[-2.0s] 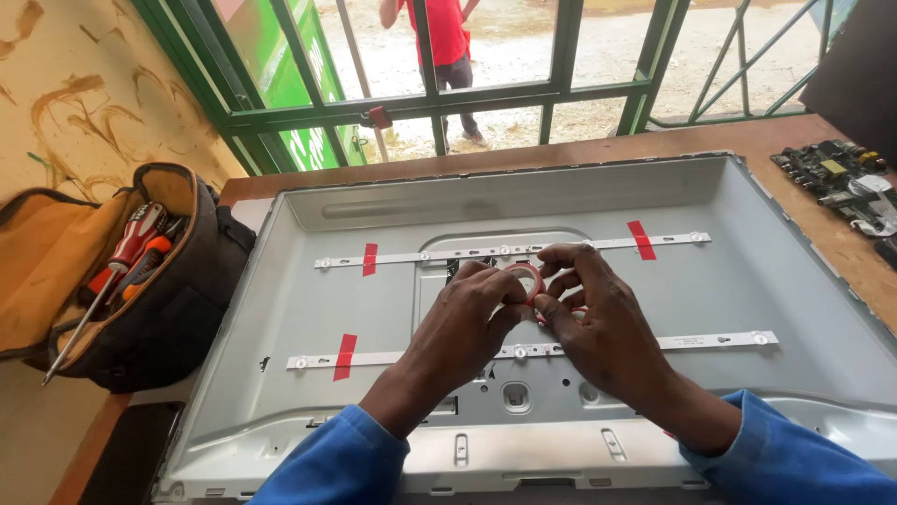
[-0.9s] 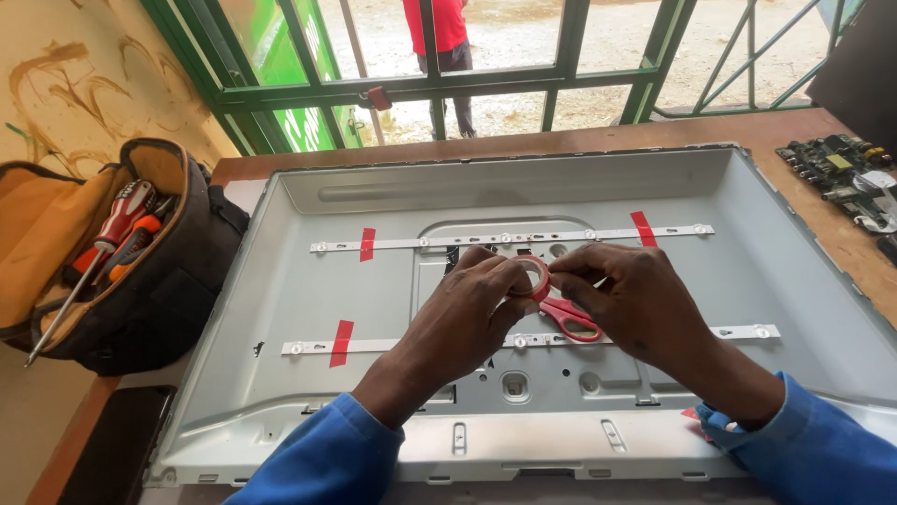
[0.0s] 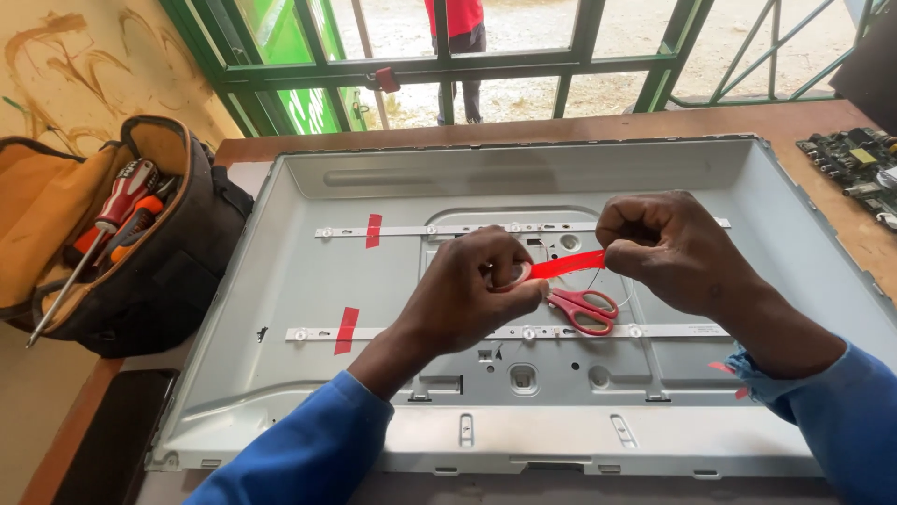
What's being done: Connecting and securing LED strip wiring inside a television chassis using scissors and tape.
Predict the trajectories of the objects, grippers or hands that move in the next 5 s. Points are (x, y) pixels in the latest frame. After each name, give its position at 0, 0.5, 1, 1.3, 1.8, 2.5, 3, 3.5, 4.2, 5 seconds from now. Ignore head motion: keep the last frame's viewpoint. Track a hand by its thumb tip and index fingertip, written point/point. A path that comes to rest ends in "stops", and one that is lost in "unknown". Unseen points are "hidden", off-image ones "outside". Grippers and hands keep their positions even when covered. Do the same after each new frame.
red tape roll: (513, 274) (511, 262) (493, 266) (495, 268) (499, 286) (483, 248) (482, 267) stops
red-handled scissors: (573, 306) (564, 300) (583, 293) (599, 311) (585, 312) (585, 267) (565, 267) stops
cut piece of red tape: (566, 264) (525, 256) (504, 257) (514, 248) (535, 237) (502, 216) (663, 256) (799, 258) (823, 304) (792, 330)
left hand: (541, 291)/(492, 292) (508, 240)/(520, 239) (492, 242)/(516, 254) (498, 242)/(522, 240) (505, 253)/(540, 238) (489, 246)/(508, 212) (661, 298)/(653, 210) (773, 268)/(730, 223) (793, 414)/(727, 335) (793, 418)/(726, 358)
right hand: (611, 257)/(621, 266) (586, 318)/(583, 295) (609, 315)/(604, 313) (620, 326)/(594, 331) (610, 324)/(573, 321) (601, 288)/(609, 276) (649, 266)/(617, 243) (725, 265)/(721, 266) (805, 301)/(794, 309) (776, 320)/(785, 331)

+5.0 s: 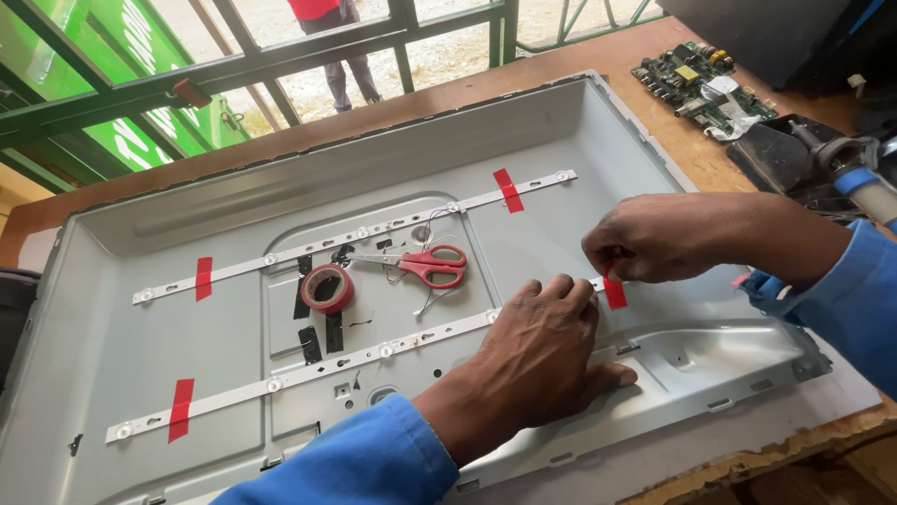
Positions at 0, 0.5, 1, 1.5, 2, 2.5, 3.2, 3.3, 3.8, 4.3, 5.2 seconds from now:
red tape roll: (327, 289) (327, 289) (327, 289) (327, 289) (327, 289) (327, 289) (327, 289) (327, 289) (327, 289) (326, 289) outside
red-handled scissors: (421, 264) (421, 264) (421, 264) (421, 264) (421, 264) (421, 264) (421, 264) (421, 264) (421, 264) (399, 260) (11, 295)
cut piece of red tape: (614, 290) (611, 288) (610, 281) (595, 272) (602, 280) (592, 279) (590, 288) stops
left hand: (639, 374)/(583, 321) (645, 372)/(605, 293) (641, 363)/(615, 291) (641, 366)/(609, 302) (631, 369)/(624, 291) (632, 372)/(623, 290) (639, 374)/(626, 283) (637, 373)/(626, 290) (509, 310)/(484, 293) (323, 315)/(316, 264) outside
right hand: (620, 270)/(629, 279) (620, 266)/(632, 269) (611, 271)/(610, 274) (598, 266)/(605, 265) (573, 258)/(601, 257) (571, 251)/(594, 259) (517, 204)/(503, 189) (514, 206)/(500, 189) (461, 216)/(458, 187) (396, 282)/(386, 255) outside

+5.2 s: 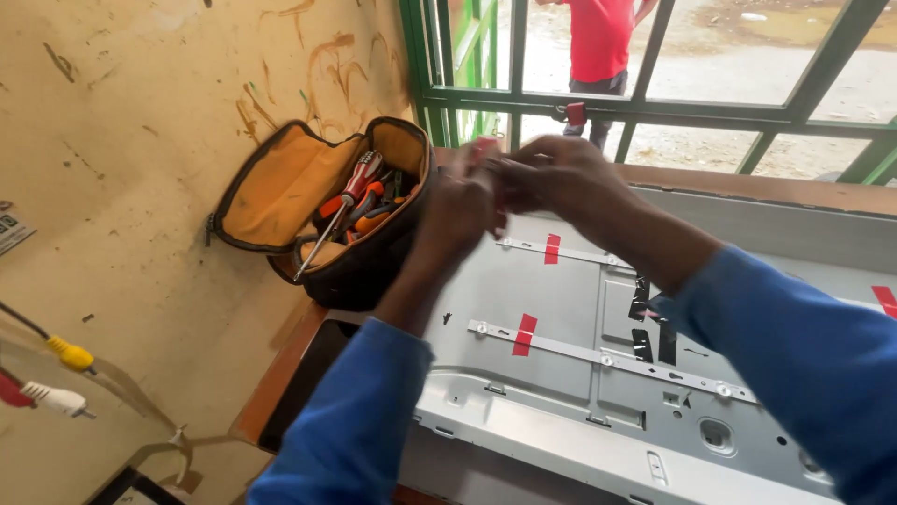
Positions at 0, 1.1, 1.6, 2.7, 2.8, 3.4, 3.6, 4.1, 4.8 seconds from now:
red tape roll: (484, 151) (397, 197) (397, 197) (397, 197) (397, 197) (397, 197) hidden hidden hidden
red-handled scissors: (500, 213) (369, 216) (369, 216) (369, 216) (369, 216) (369, 216) (369, 216) hidden hidden
thin red, white and black wires: (780, 368) (780, 368) (802, 347) (779, 337) (778, 332) (734, 330) (737, 330) (758, 326) (740, 328)
left hand: (502, 148)/(504, 151) (706, 325)/(713, 298) (736, 318)/(733, 338) (820, 360)/(778, 305) (805, 360)/(777, 334) (715, 355)/(719, 357) (714, 359)/(721, 362) (760, 357)/(762, 351) (740, 358)/(753, 351)
right hand: (492, 162)/(502, 167) (807, 363)/(783, 334) (848, 375)/(836, 354) (851, 329)/(809, 345) (841, 314)/(801, 333) (763, 276)/(751, 281) (754, 280)/(741, 274) (753, 288)/(749, 284) (785, 282)/(768, 278)

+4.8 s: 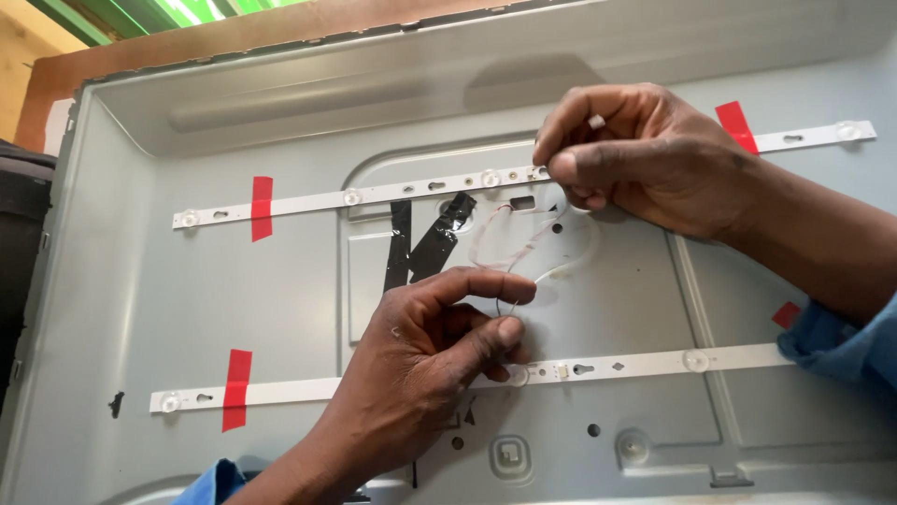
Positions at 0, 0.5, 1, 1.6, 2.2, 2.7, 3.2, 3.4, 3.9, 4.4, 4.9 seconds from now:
thin red, white and black wires: (521, 257) (492, 242) (510, 250) (489, 241) (521, 250) (560, 233) (558, 228) (557, 228) (552, 231) (555, 251) (558, 261)
left hand: (514, 326)/(537, 298) (500, 309)/(522, 268) (532, 323)/(528, 288) (529, 313)/(513, 265) (523, 313)/(517, 295) (535, 354)/(546, 335) (523, 332)/(539, 321) (518, 331)/(537, 319) (500, 320)/(512, 315) (522, 322)/(530, 332) (533, 336)/(538, 330)
right hand: (561, 169)/(543, 162) (544, 230)/(503, 224) (548, 242)/(507, 245) (536, 288)/(509, 275) (544, 259)/(544, 263) (580, 129)/(564, 120) (585, 116)/(559, 119) (584, 112)/(558, 118) (583, 115)/(558, 121) (574, 135)/(552, 141) (575, 171)/(565, 172)

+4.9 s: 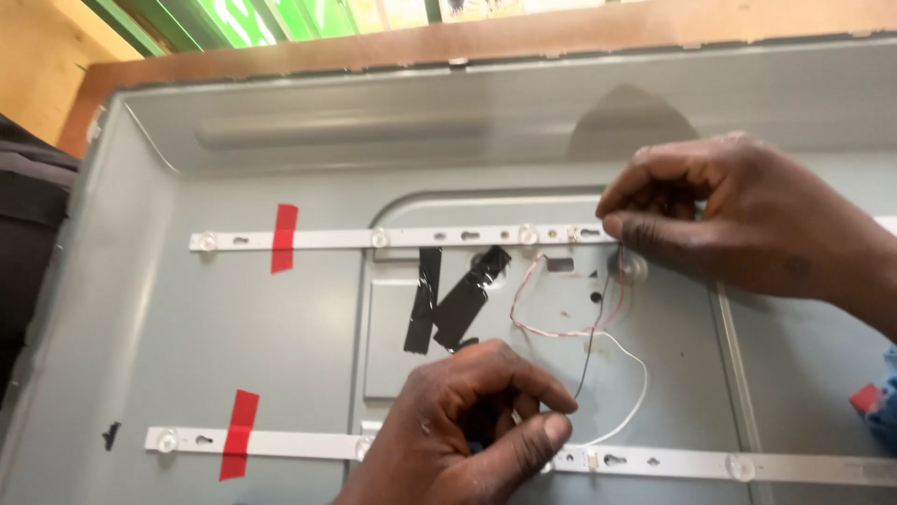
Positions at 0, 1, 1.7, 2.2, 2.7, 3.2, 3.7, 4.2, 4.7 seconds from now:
left hand: (564, 425)/(569, 415) (558, 426)/(565, 409) (561, 429)/(568, 411) (554, 433)/(566, 417) (535, 441)/(570, 419) (525, 448)/(569, 417) (547, 445)/(567, 421) (550, 440)/(570, 421) (561, 455)/(576, 430)
right hand: (615, 233)/(603, 231) (613, 227)/(598, 228) (602, 218)/(596, 224) (601, 220)/(597, 225) (605, 216)/(595, 222) (625, 199)/(599, 203) (633, 205)/(603, 206) (626, 207)/(600, 209) (621, 203)/(597, 204)

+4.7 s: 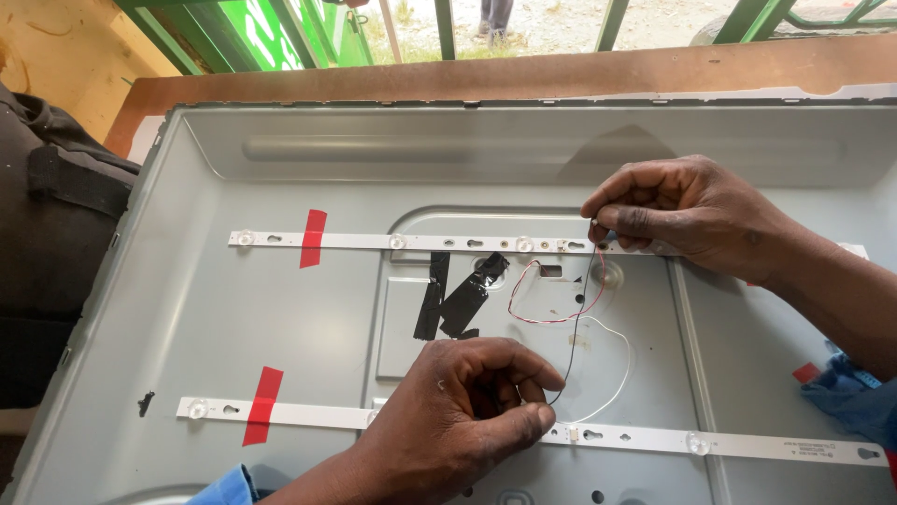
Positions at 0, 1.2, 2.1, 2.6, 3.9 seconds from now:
left hand: (549, 416)/(562, 397) (539, 412)/(562, 384) (556, 421)/(560, 390) (561, 430)/(560, 391) (536, 409)/(550, 377)
right hand: (603, 218)/(585, 220) (608, 233)/(586, 225) (602, 237)/(583, 226) (604, 236)/(588, 228) (586, 227)/(578, 234)

